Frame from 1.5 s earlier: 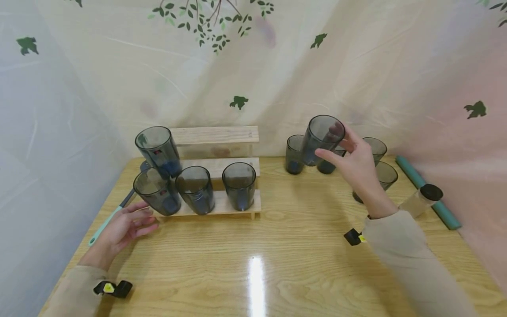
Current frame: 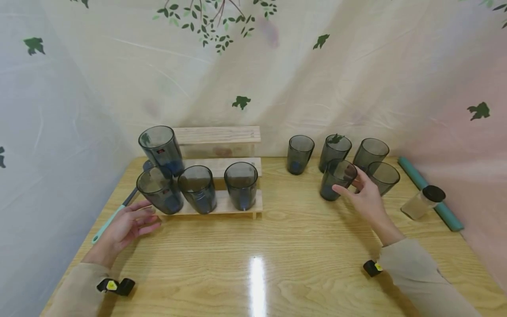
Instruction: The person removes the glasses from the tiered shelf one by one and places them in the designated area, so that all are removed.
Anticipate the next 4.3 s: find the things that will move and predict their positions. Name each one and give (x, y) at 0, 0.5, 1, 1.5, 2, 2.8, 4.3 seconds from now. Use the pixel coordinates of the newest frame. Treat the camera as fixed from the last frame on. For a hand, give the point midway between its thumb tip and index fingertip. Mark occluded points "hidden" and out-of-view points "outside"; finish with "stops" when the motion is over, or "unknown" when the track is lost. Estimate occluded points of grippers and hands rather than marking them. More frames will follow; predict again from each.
right hand: (344, 174) (345, 176) (343, 171) (317, 151) (267, 131) (188, 130) (161, 148)

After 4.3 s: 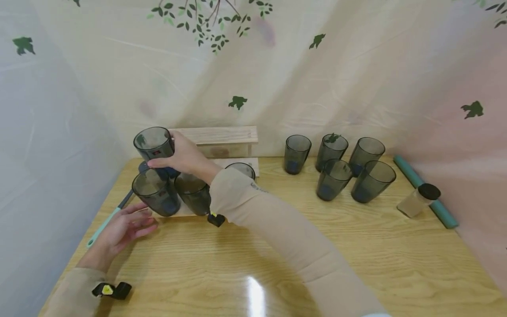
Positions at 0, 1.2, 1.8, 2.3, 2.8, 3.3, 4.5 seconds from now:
smoky gray drinking glass: (157, 151) (163, 135) (252, 127) (293, 148) (290, 165) (291, 176) (295, 181)
right hand: (156, 149) (166, 129) (254, 123) (295, 143) (291, 161) (293, 170) (302, 176)

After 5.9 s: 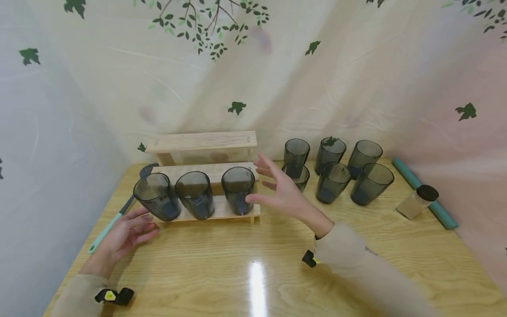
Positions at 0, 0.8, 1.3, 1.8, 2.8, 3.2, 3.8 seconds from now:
smoky gray drinking glass: (238, 190) (239, 190) (239, 190) (280, 188) (375, 206) (381, 210) (383, 211)
right hand: (254, 174) (239, 187) (242, 187) (281, 187) (377, 203) (384, 206) (387, 208)

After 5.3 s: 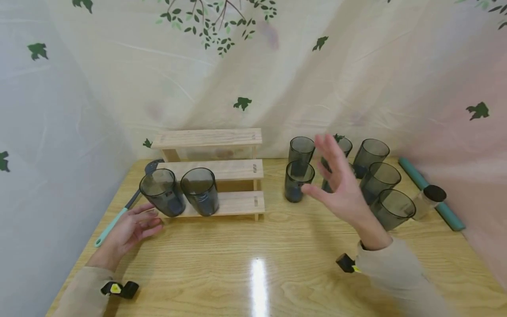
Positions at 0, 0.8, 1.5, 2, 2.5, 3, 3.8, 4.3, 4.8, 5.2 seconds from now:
smoky gray drinking glass: (200, 191) (200, 191) (200, 191) (200, 191) (221, 187) (287, 185) (336, 205) (340, 209) stops
right hand: (316, 162) (207, 185) (201, 189) (201, 188) (223, 184) (289, 183) (338, 200) (343, 206) stops

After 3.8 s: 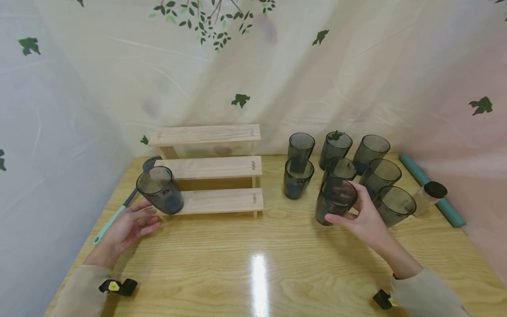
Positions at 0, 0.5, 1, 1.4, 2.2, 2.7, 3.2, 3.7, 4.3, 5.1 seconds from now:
right hand: (337, 197) (342, 203) (344, 204) (345, 203) (325, 183) (253, 169) (196, 168) (165, 178) (157, 184) (162, 185)

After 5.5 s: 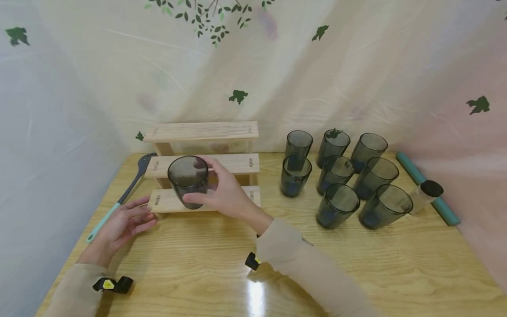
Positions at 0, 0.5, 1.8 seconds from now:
smoky gray drinking glass: (189, 181) (249, 180) (289, 204)
right hand: (191, 177) (250, 176) (292, 199)

